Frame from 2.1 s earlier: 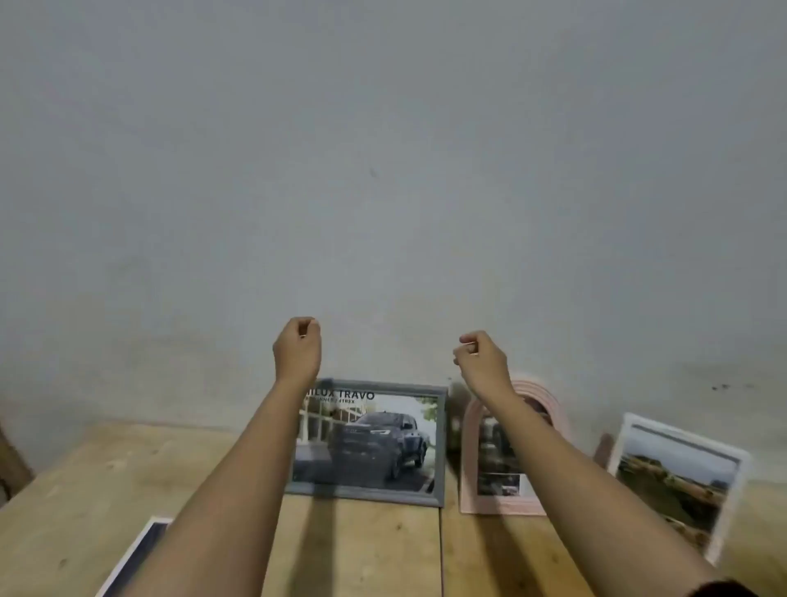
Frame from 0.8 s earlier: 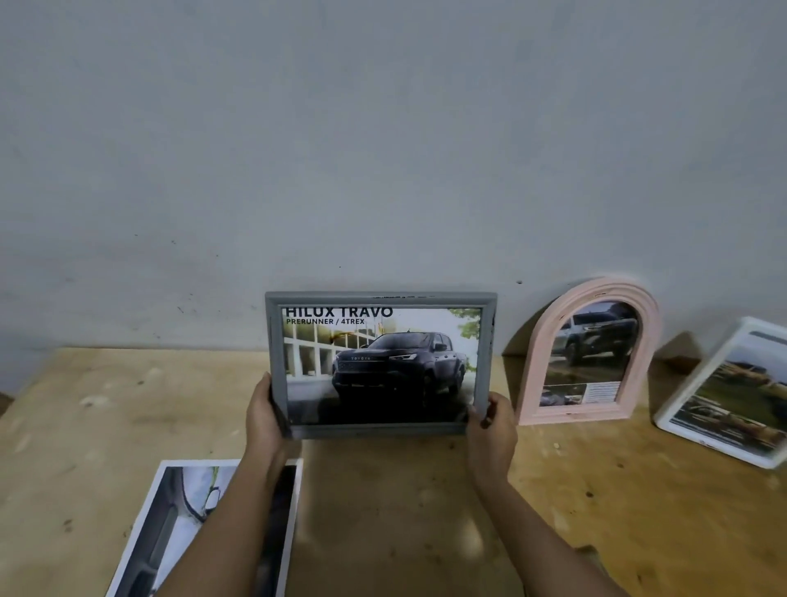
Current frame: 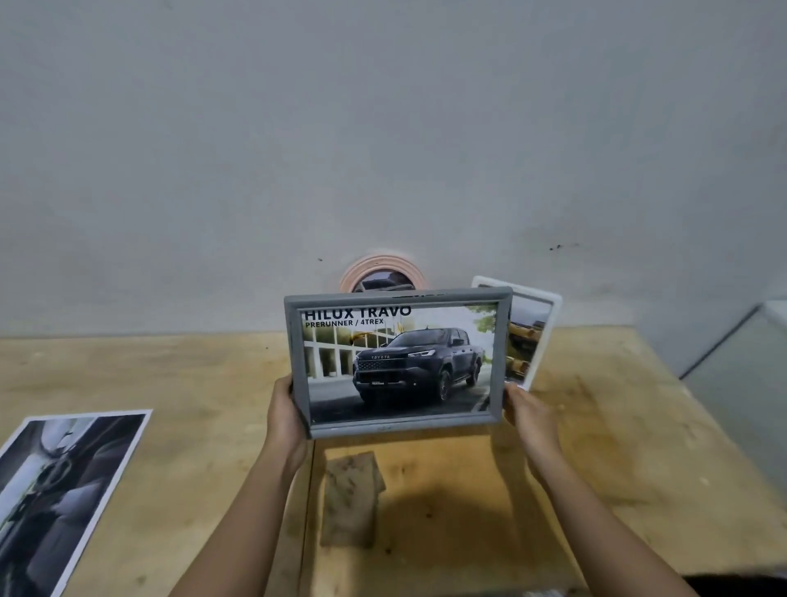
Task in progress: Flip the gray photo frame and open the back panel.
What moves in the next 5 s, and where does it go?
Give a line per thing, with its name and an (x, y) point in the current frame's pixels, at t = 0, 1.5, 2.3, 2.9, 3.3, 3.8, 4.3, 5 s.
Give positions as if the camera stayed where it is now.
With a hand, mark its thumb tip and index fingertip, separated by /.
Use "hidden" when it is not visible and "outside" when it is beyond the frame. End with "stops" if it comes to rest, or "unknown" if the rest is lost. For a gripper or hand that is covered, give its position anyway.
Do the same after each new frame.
gray rectangular photo frame: (400, 363) (487, 475) (481, 480) (479, 483) (483, 481) (482, 483) (483, 482) (490, 492)
stained brown back panel: hidden (482, 474) (480, 481) (478, 484) (483, 481) (481, 483) (482, 481) (488, 491)
Hilux truck picture with side mirror on reverse: (400, 363) (606, 525) hidden hidden hidden hidden hidden (595, 528)
left hand: (296, 376)/(322, 373) (382, 421)/(405, 427) (409, 443)/(390, 418) (413, 453)/(391, 424) (409, 483)/(395, 454) (399, 496)/(388, 461) (398, 494)/(388, 460) (401, 502)/(393, 468)
right hand: (511, 386)/(496, 388) (584, 443)/(564, 432) (565, 458)/(567, 436) (560, 460)/(566, 438) (560, 507)/(571, 491) (553, 501)/(567, 513) (551, 490)/(562, 500) (565, 496)/(588, 509)

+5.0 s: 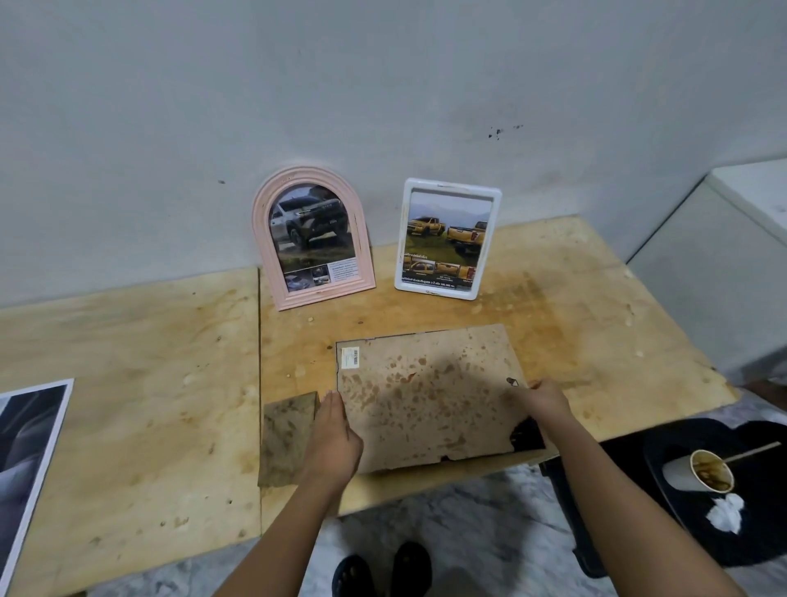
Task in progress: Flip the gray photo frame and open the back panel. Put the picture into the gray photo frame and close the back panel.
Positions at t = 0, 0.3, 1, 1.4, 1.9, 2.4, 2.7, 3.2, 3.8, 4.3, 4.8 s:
gray rectangular photo frame: (434, 398) (427, 391) (426, 382) (428, 385) (427, 388) (428, 386) (427, 385) (419, 387) (387, 398) stops
stained brown back panel: (434, 396) (426, 391) (426, 381) (428, 384) (433, 385) (464, 361) (458, 361) (442, 372) (538, 372) (571, 353) (567, 351)
left hand: (347, 422)/(339, 392) (347, 413)/(335, 389) (327, 416)/(324, 399) (329, 415)/(325, 400) (328, 416)/(323, 400) (329, 415)/(324, 400) (329, 413)/(323, 398) (326, 415)/(325, 409) (291, 429)/(289, 425) (296, 431)/(289, 422) (308, 436)/(293, 419)
right hand: (505, 388)/(525, 396) (494, 358)/(520, 372) (480, 367)/(482, 345) (485, 374)/(485, 352) (489, 375)/(489, 354) (531, 343)/(522, 339) (514, 357)/(510, 344) (479, 389)/(485, 368) (597, 383)/(592, 387) (598, 385)/(626, 387) (518, 395)/(529, 372)

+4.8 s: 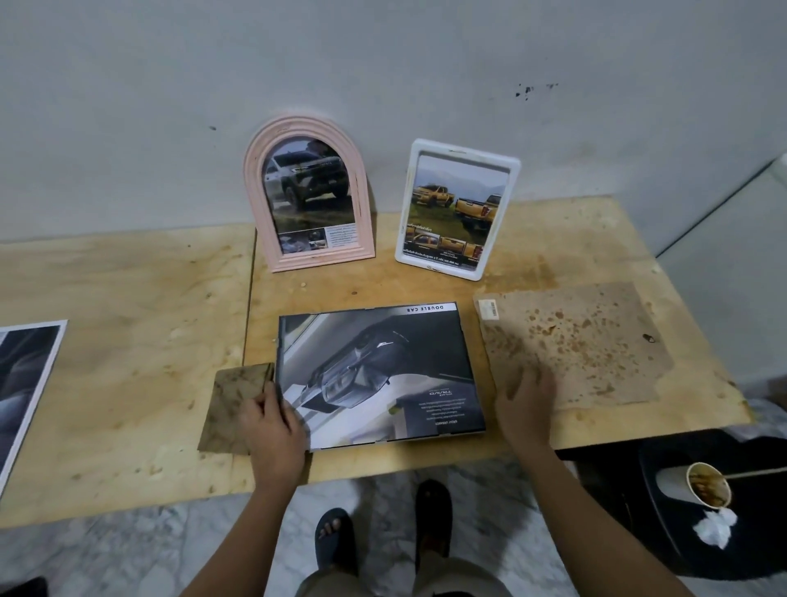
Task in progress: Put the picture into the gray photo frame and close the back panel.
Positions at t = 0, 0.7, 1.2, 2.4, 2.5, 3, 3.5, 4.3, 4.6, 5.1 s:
Hilux truck picture with side mirror on reverse: (375, 374) (375, 374) (374, 375) (373, 378) (372, 378) (371, 376) (370, 369) (369, 353) (372, 367) (373, 378)
left hand: (286, 405)/(272, 386) (317, 403)/(285, 372) (309, 410)/(296, 378) (347, 460)/(345, 392) (347, 458)/(344, 392) (345, 429)/(339, 394) (333, 419)/(330, 422) (303, 386)/(257, 363) (275, 372)/(299, 367) (296, 393)/(301, 380)
right hand: (508, 389)/(524, 365) (434, 390)/(470, 363) (416, 392)/(469, 359) (398, 439)/(393, 391) (398, 440)/(393, 392) (400, 433)/(395, 396) (413, 419)/(397, 399) (457, 390)/(493, 362) (473, 392)/(488, 358) (462, 374)/(461, 373)

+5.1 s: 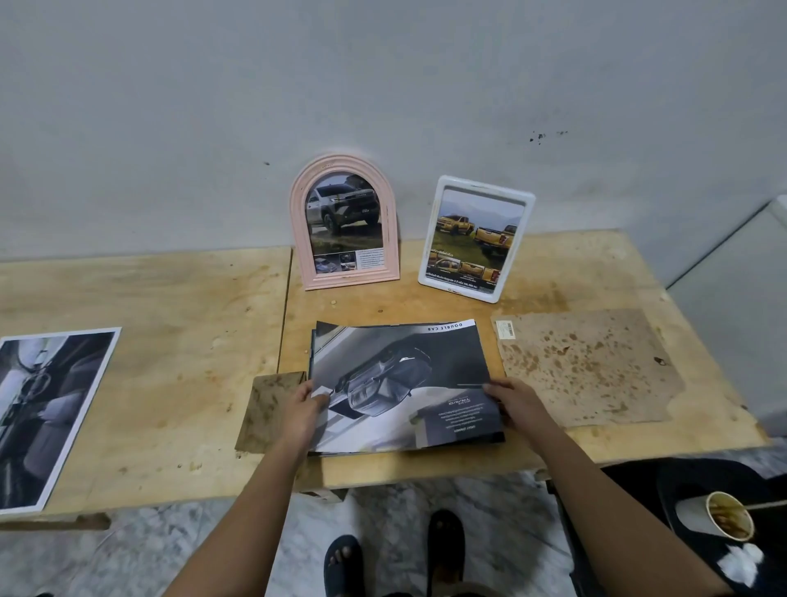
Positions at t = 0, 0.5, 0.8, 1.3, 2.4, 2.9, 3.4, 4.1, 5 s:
Hilux truck picture with side mirror on reverse: (401, 385) (382, 362) (338, 363) (157, 429) outside outside outside stops
white-bordered car interior picture: (39, 416) (39, 416) (39, 416) (39, 416) (39, 416) (39, 416) (39, 416) (16, 426) outside
left hand: (328, 398)/(333, 387) (297, 383)/(299, 378) (249, 411)/(251, 402) (49, 535)/(51, 523) outside outside outside outside outside
right hand: (482, 386)/(481, 386) (458, 363)/(455, 370) (415, 341)/(412, 350) (239, 368)/(241, 375) outside outside (13, 341)/(14, 329) (83, 381)/(78, 382) (83, 349)/(82, 363)

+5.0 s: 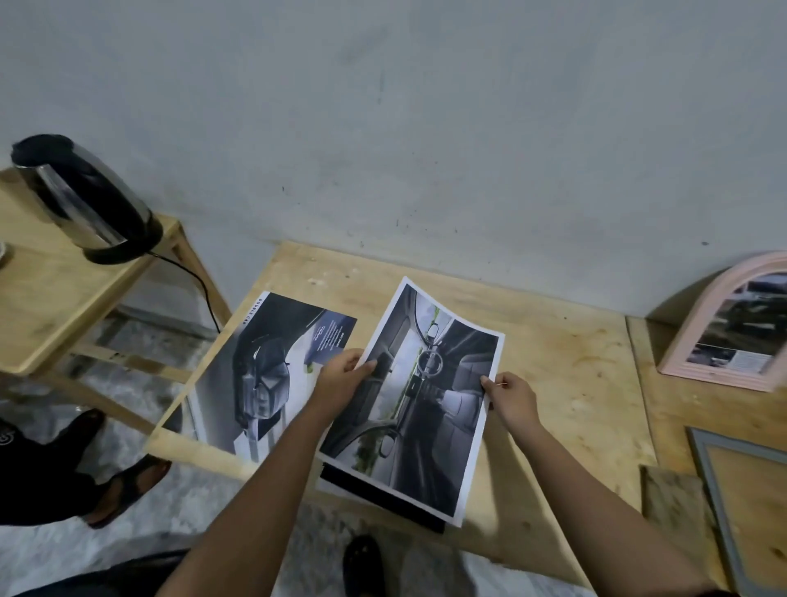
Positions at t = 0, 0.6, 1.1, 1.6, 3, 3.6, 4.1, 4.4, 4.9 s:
white-bordered car interior picture: (416, 399) (670, 441) outside outside outside outside outside stops
left hand: (372, 362)/(377, 363) (638, 419)/(636, 391) outside outside outside/(770, 494) outside/(766, 501) outside/(768, 499) outside/(764, 500) outside/(760, 499)
right hand: (484, 378)/(495, 396) (737, 425)/(756, 449) outside outside outside outside outside outside outside

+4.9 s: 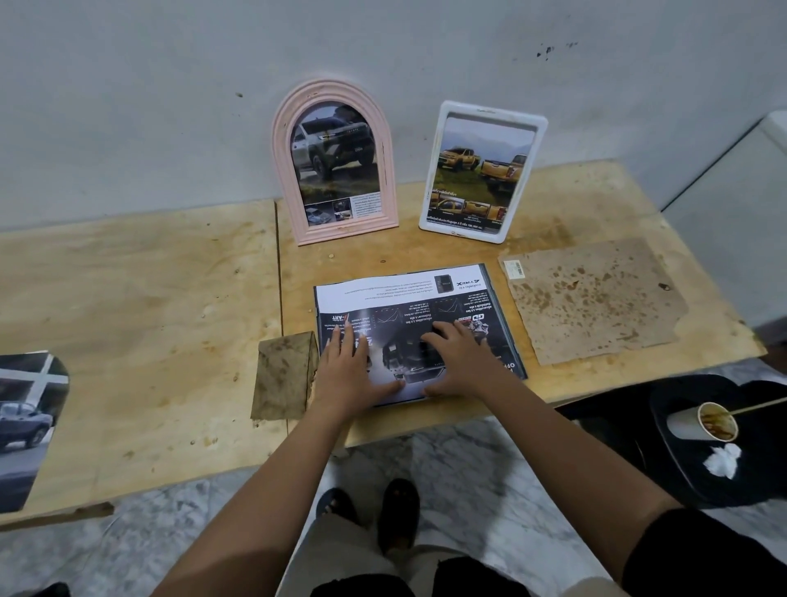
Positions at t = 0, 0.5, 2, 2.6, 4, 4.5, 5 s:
stained brown back panel: (592, 300) (592, 300) (592, 300) (598, 298) (419, 351) (415, 341) (417, 338)
left hand: (404, 380)/(363, 327) (401, 381)/(361, 328) (502, 272)/(483, 252) (567, 284)/(524, 269) (336, 340)/(332, 333) (345, 330)/(327, 325) (354, 331)/(328, 320)
right hand: (421, 389)/(421, 335) (443, 386)/(426, 342) (564, 277)/(563, 262) (661, 296)/(677, 288) (486, 328)/(505, 326) (483, 323)/(499, 304) (485, 321)/(495, 311)

